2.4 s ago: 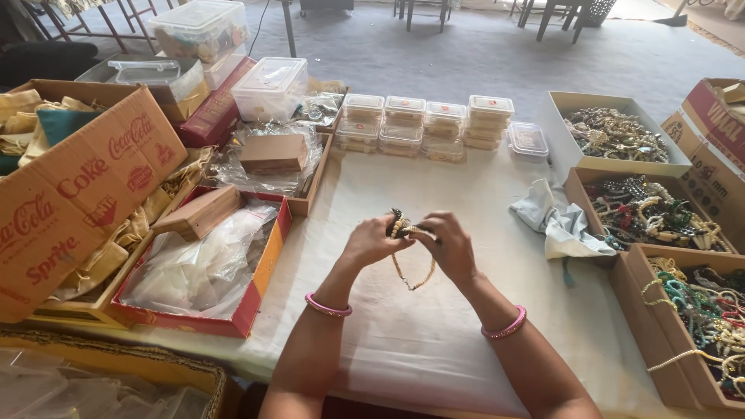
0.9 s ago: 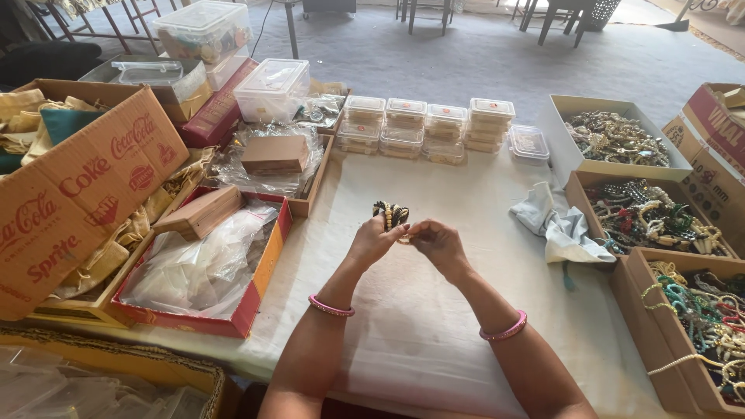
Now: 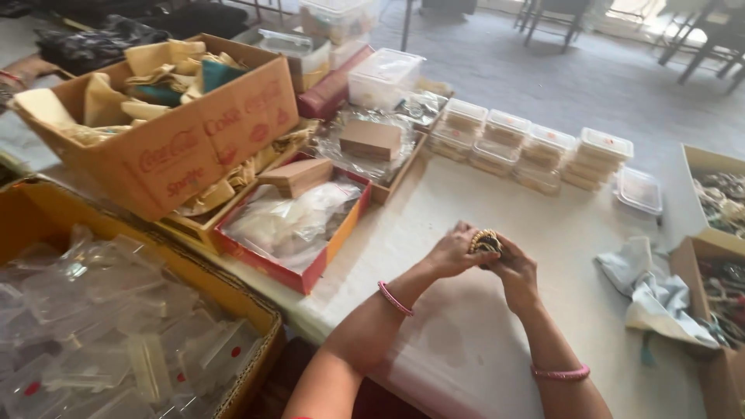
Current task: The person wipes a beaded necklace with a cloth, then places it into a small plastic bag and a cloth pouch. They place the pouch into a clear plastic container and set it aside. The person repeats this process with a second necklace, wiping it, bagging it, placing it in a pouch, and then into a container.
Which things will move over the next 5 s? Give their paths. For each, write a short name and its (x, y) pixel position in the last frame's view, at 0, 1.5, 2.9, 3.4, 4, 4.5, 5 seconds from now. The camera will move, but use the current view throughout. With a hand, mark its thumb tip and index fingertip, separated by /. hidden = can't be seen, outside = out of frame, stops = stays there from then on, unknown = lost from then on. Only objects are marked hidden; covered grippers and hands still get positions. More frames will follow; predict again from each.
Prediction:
black and cream beaded necklace: (485, 244) (474, 260) (531, 243) (539, 246) (508, 257) (483, 271) (489, 259)
small clear plastic bag: hidden hidden (467, 265) (458, 237) (462, 226) (468, 233) (461, 229)
left hand: (497, 258)/(479, 231) (375, 150)/(373, 154) (489, 249)/(492, 246) (496, 277)/(489, 256) (480, 246)/(477, 245) (460, 230)/(465, 232) (476, 254)/(491, 237)
right hand: (489, 258)/(491, 234) (481, 257)/(477, 239) (539, 242)/(549, 233) (546, 243)/(557, 234) (516, 260)/(522, 238) (486, 271)/(484, 252) (495, 256)/(497, 238)

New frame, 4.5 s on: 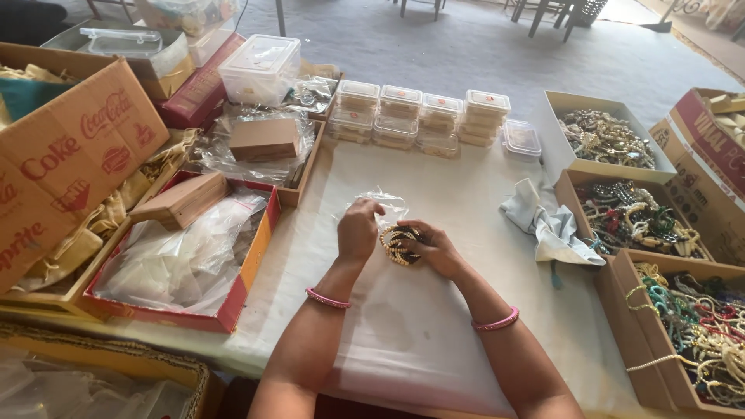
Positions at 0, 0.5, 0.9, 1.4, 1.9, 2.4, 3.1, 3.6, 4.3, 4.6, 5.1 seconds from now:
black and cream beaded necklace: (400, 243) (403, 230) (418, 232) (403, 226) (391, 223) (378, 217) (406, 210) (398, 221) (393, 224) (394, 221) (394, 230)
small clear plastic bag: (378, 211) (371, 209) (382, 204) (373, 208) (375, 204) (366, 205) (415, 193) (408, 206) (404, 210) (410, 212) (405, 224)
left hand: (370, 210)/(375, 210) (390, 228)/(400, 209) (404, 244)/(418, 215) (393, 238)/(403, 218) (378, 224)/(374, 214) (371, 208)/(369, 206) (400, 221)/(399, 183) (390, 210)/(397, 201) (397, 217)/(399, 203) (387, 207)/(394, 196) (393, 215)/(398, 212)
right hand: (403, 243)/(397, 225) (407, 226)/(404, 209) (408, 229)/(421, 216) (392, 244)/(403, 203) (390, 236)/(392, 212) (373, 228)/(376, 203) (433, 160)/(429, 162) (440, 169)/(436, 162) (434, 211)/(431, 207) (436, 218)/(430, 202) (445, 217)/(443, 214)

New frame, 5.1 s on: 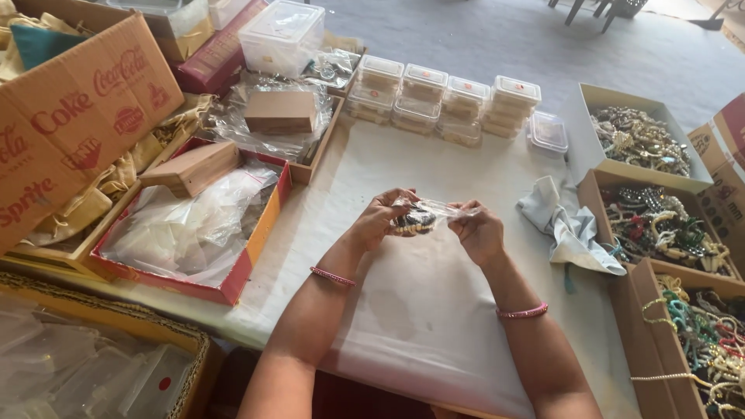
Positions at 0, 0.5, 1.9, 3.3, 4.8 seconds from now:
black and cream beaded necklace: (411, 220) (428, 222) (432, 226) (421, 216) (427, 219)
beige cloth drawstring pouch: hidden hidden hidden (235, 81) (384, 215)
left hand: (412, 205)/(417, 202) (423, 201)/(412, 201) (435, 222)/(441, 209) (232, 78)/(231, 75) (397, 228)/(397, 213)
right hand: (466, 213)/(464, 209) (451, 216)/(460, 207) (452, 221)/(444, 194) (417, 227)/(416, 203) (445, 217)/(434, 206)

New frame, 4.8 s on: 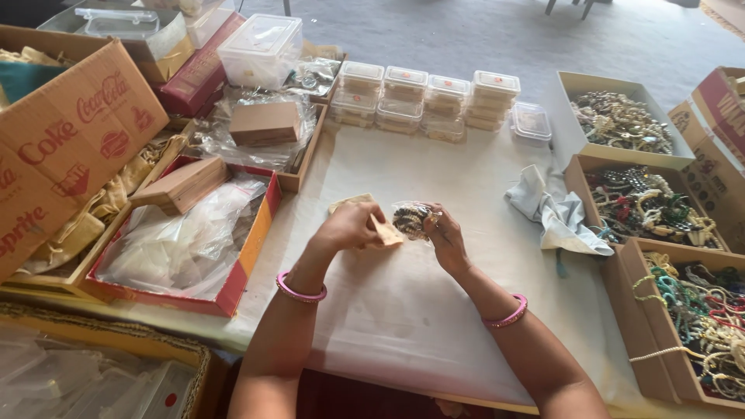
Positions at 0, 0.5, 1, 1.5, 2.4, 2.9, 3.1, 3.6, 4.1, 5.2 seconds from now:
black and cream beaded necklace: (411, 220) (397, 238) (388, 243) (404, 223) (403, 219) (403, 225) (405, 225) (406, 233) (411, 219) (397, 213)
small clear plastic bag: (411, 220) (394, 236) (388, 243) (404, 222) (404, 215) (403, 220) (407, 219) (407, 231) (411, 218) (397, 213)
beige cloth drawstring pouch: (370, 220) (357, 227) (353, 206) (354, 209) (352, 208) (352, 206) (353, 204) (364, 193) (395, 184) (380, 188)
left hand: (384, 231)/(382, 216) (365, 273)/(373, 242) (379, 220)/(382, 216) (383, 223)/(391, 207) (385, 219)/(392, 199) (389, 215)/(390, 200) (393, 218)/(392, 208) (403, 214)/(399, 212) (391, 212)/(386, 202) (384, 207)/(380, 203)
right hand: (428, 216)/(417, 206) (408, 241)/(398, 223) (403, 255)/(389, 238) (408, 231)/(406, 215) (401, 235)/(397, 222) (404, 231)/(404, 218) (413, 216)/(424, 198) (411, 221)/(407, 214) (427, 212)/(425, 210) (399, 225)/(394, 202)

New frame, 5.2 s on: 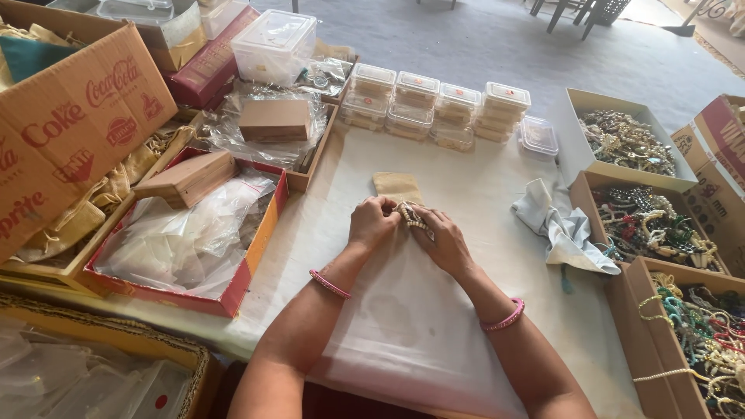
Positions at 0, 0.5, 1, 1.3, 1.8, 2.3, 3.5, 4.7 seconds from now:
beige cloth drawstring pouch: (397, 191) (399, 190) (391, 184) (404, 185) (409, 190) (418, 191) (416, 191) (407, 197)
left hand: (399, 211)/(394, 206) (396, 209)/(394, 206) (395, 210)/(393, 204) (401, 213)/(396, 206) (397, 210)/(385, 194) (398, 213)/(389, 197) (402, 211)/(396, 208) (406, 225)/(405, 212)
right hand: (414, 230)/(412, 206) (407, 227)/(400, 210) (404, 223)/(409, 195) (406, 216)/(417, 202) (411, 212)/(420, 195) (409, 218)/(414, 199) (412, 213)/(417, 198) (408, 223)/(419, 200)

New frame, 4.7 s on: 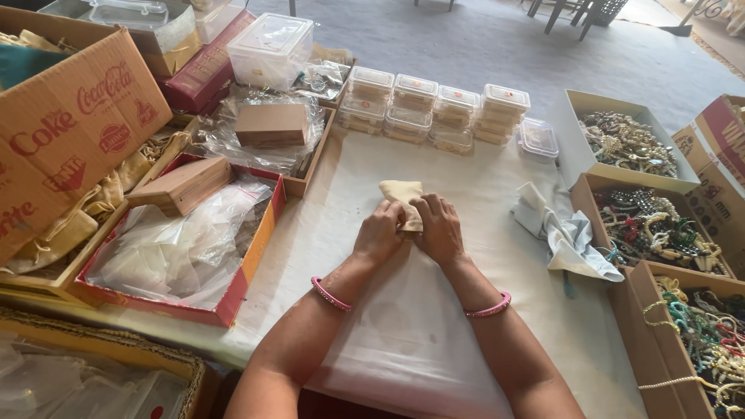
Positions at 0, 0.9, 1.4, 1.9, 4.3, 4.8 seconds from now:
beige cloth drawstring pouch: (404, 203) (390, 212) (404, 205) (384, 209) hidden (383, 216)
left hand: (403, 230)/(402, 217) (374, 203)/(383, 199) (393, 215)/(394, 193) (372, 258)/(374, 236) outside (112, 383)/(108, 372)
right hand: (405, 228)/(416, 205) (380, 235)/(398, 194) (411, 216)/(410, 204) (400, 222)/(403, 188) unknown

